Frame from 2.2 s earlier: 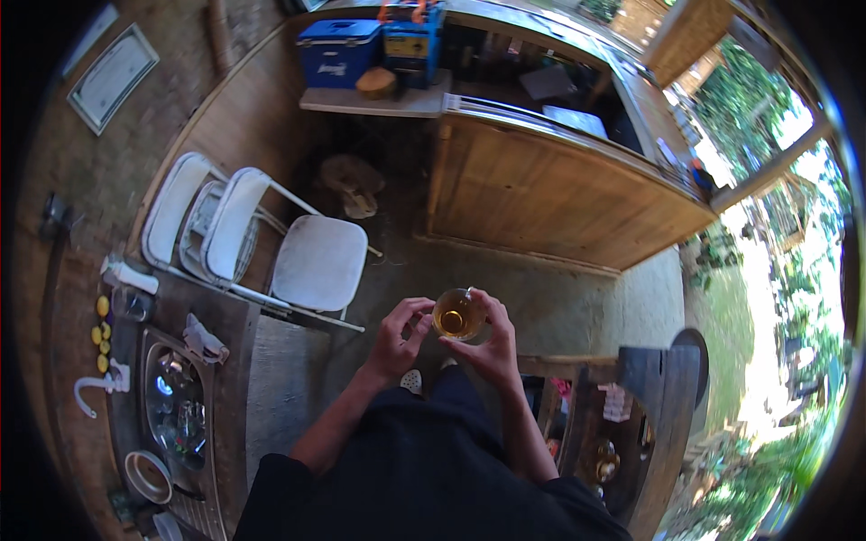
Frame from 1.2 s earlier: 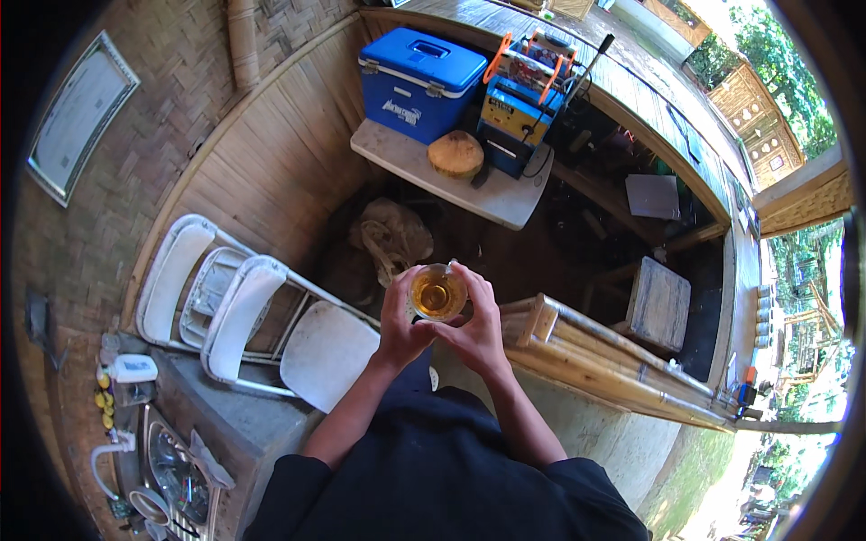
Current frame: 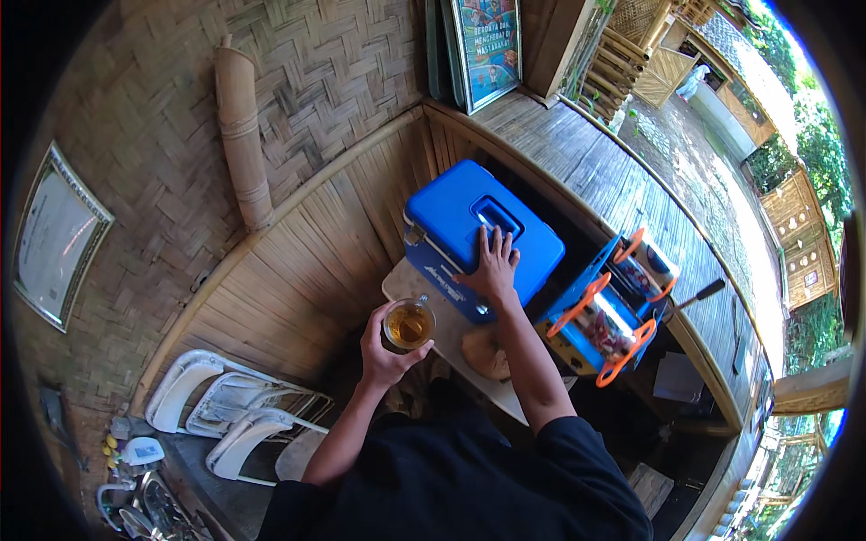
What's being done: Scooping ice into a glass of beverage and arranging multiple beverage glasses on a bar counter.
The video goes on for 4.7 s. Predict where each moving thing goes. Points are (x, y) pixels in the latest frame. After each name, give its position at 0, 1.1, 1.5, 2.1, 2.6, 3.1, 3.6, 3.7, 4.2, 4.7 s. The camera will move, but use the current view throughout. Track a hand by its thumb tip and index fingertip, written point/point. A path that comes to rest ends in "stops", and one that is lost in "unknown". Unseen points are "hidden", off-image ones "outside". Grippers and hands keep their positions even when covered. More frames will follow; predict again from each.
glass cup of amber tea: (409, 323) (425, 274) (430, 259) (426, 257) (427, 259) (432, 258) (434, 256) (433, 255) (427, 259) (444, 249)
blue cooler's hinged lid: (487, 227) (547, 162) stops
metal ice scoop: hidden (459, 279) (458, 284) (475, 289) (468, 298) (471, 284) (473, 274) (470, 266) (466, 249) (484, 231)
right hand: (459, 279)/(485, 228) (484, 285)/(484, 287) (475, 287)/(476, 286) (484, 278)/(485, 274) (482, 292)/(480, 289) (482, 276)/(480, 273) (495, 280)/(493, 272) (489, 274)/(489, 267) (486, 259)/(485, 253) (512, 248)/(512, 241)

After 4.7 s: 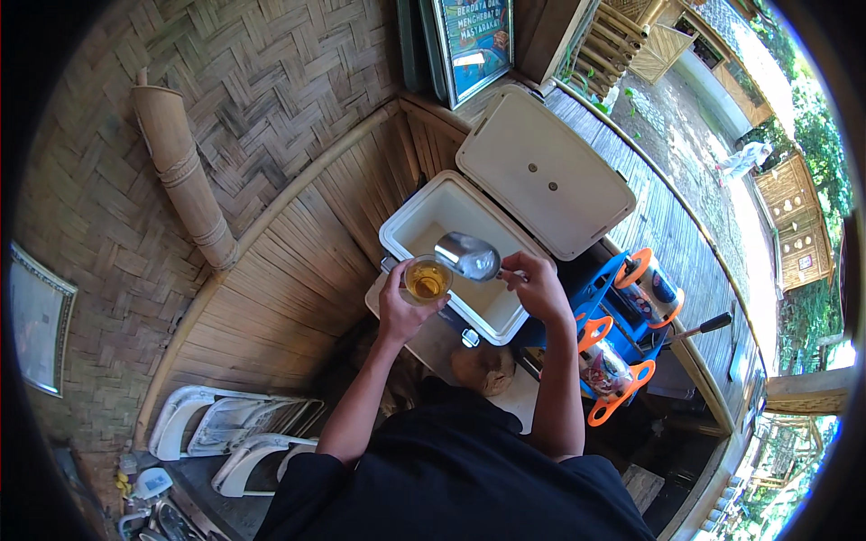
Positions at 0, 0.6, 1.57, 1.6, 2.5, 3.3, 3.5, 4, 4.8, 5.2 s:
glass cup of amber tea: (426, 280) (436, 283) (434, 280) (436, 279) (417, 279) (372, 347) (346, 393) (313, 493) outside outside
blue cooler's hinged lid: (545, 173) (545, 173) (545, 173) (545, 173) (545, 173) (477, 255) (468, 263) (468, 263) hidden hidden
metal ice scoop: (471, 257) (477, 280) (484, 271) (488, 265) (453, 284) hidden hidden hidden hidden hidden
left hand: (446, 297)/(413, 259) (456, 301)/(427, 260) (456, 300)/(425, 260) (457, 300)/(424, 260) (437, 298)/(401, 262) (396, 365)/(352, 328) (371, 409)/(325, 376) (338, 507)/(290, 483) outside outside
right hand: (503, 277)/(503, 268) (513, 290)/(510, 280) (523, 285)/(519, 275) (523, 283)/(519, 274) (538, 163)/(545, 150) (461, 305)/(461, 291) (387, 353)/(382, 335) (304, 473)/(313, 473) (309, 540)/(318, 536) outside

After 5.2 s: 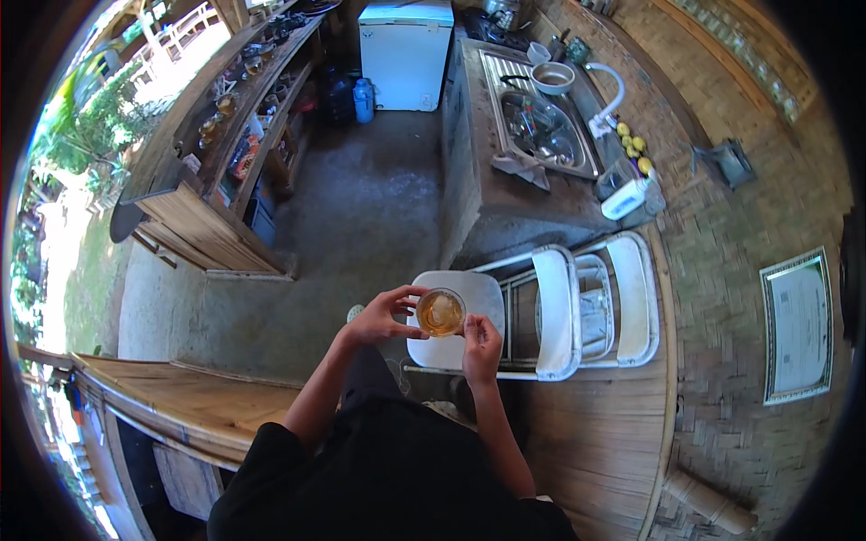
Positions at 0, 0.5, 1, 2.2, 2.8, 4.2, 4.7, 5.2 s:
glass cup of amber tea: (440, 312) (367, 193) (309, 129) (266, 68) (240, 91) stops
left hand: (424, 338)/(431, 293) (348, 211)/(350, 184) (282, 159)/(285, 163) (254, 78)/(253, 81) (239, 89)/(233, 93) (240, 98)/(234, 102) (249, 70)/(244, 71) (260, 75)/(254, 80)
right hand: (469, 315)/(459, 322) (401, 201)/(395, 209) (332, 123)/(328, 132) (277, 61)/(277, 66) (249, 84)/(251, 89) (252, 86)/(250, 89) (263, 67)/(252, 58) (260, 76)/(246, 72)

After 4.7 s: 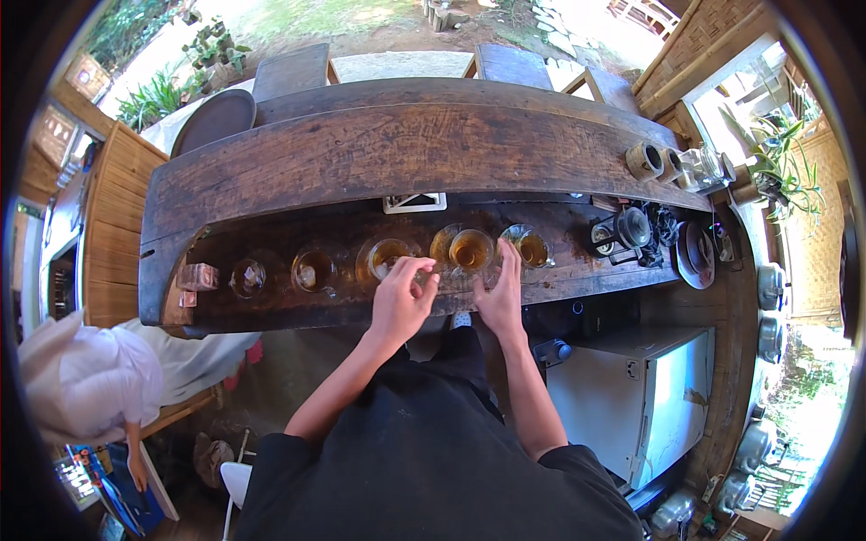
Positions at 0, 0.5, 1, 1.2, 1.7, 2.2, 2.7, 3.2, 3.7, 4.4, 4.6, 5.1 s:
glass cup of amber tea: (470, 250) (465, 252) (463, 251) (468, 249) (464, 272) (382, 330) (258, 429) (214, 478) (167, 490) (140, 509) (138, 512) (136, 519)
left hand: (432, 277)/(429, 263) (453, 284)/(445, 270) (451, 278)/(447, 275) (454, 275)/(451, 276) (440, 296)/(446, 303) (367, 351)/(376, 354) (266, 445)/(279, 441) (231, 490)/(240, 485) (185, 498)/(191, 494) (152, 517)/(155, 513) (149, 521)/(152, 517) (147, 525)/(146, 524)
right hand: (480, 278)/(502, 241) (461, 276)/(479, 227) (462, 275)/(470, 228) (467, 273)/(475, 225) (464, 300)/(470, 244) (394, 357)/(383, 298) (281, 442)/(245, 405) (229, 483)/(200, 464) (175, 493)/(159, 483) (134, 506)/(135, 503) (128, 506)/(135, 506) (126, 508)/(122, 505)

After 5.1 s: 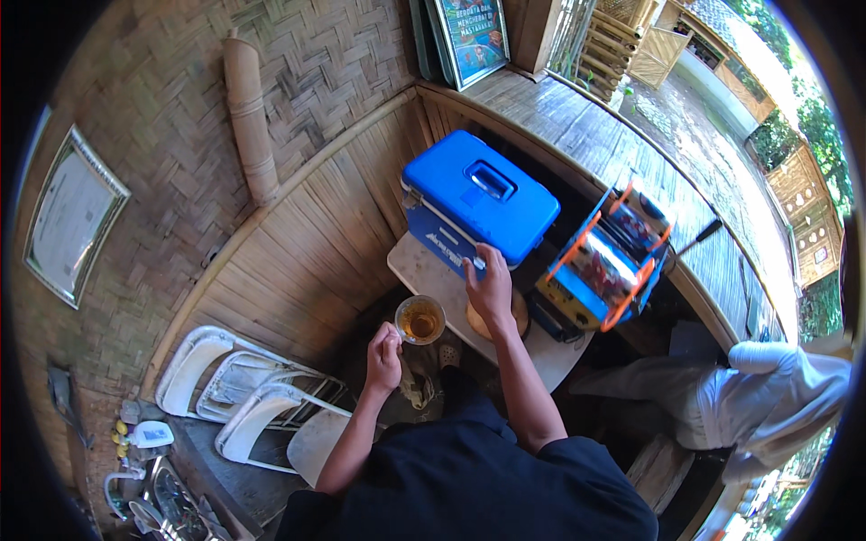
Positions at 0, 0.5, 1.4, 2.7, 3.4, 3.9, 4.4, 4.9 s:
glass cup of amber tea: (419, 319) (421, 247) (435, 211) (433, 217) (433, 218) (430, 221) (432, 215) (426, 216)
blue cooler's hinged lid: (482, 192) (485, 190) (538, 129) stops
metal ice scoop: hidden hidden (469, 208) (479, 234) (484, 267) (477, 264) (468, 221) (469, 198)
left hand: (392, 333)/(394, 344) (395, 260)/(397, 272) (408, 219)/(409, 231) (408, 224)/(409, 234) stops
right hand: (465, 261)/(479, 247) (465, 233)/(485, 185) (555, 115)/(571, 103) (491, 239)/(491, 237) (492, 260)/(494, 260) (484, 261)/(487, 263) (476, 214)/(480, 222) (482, 191)/(486, 203)

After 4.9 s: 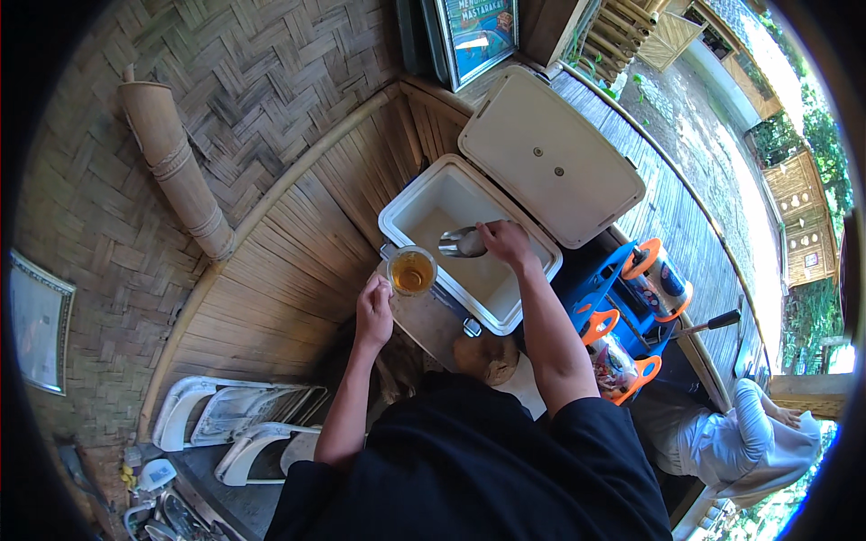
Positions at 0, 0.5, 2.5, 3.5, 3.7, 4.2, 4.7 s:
glass cup of amber tea: (411, 270) (424, 264) (429, 255) (432, 255) (431, 257) (423, 273) (388, 306)
blue cooler's hinged lid: (551, 157) (551, 157) (551, 157) (560, 154) (554, 158) (501, 226) (477, 243)
metal ice scoop: (464, 242) (471, 220) (477, 228) (468, 278) (468, 278) hidden hidden
left hand: (385, 284)/(385, 297) (398, 273)/(400, 287) (404, 263)/(405, 276) (403, 268)/(404, 280) (400, 269)/(402, 281) (391, 282)/(391, 297) (360, 323)/(363, 336)
right hand: (480, 226)/(483, 234) (489, 202)/(496, 216) (491, 219)/(500, 229) (581, 132)/(597, 122) (586, 142)/(597, 129) (499, 250)/(507, 230) (458, 291)/(459, 272)

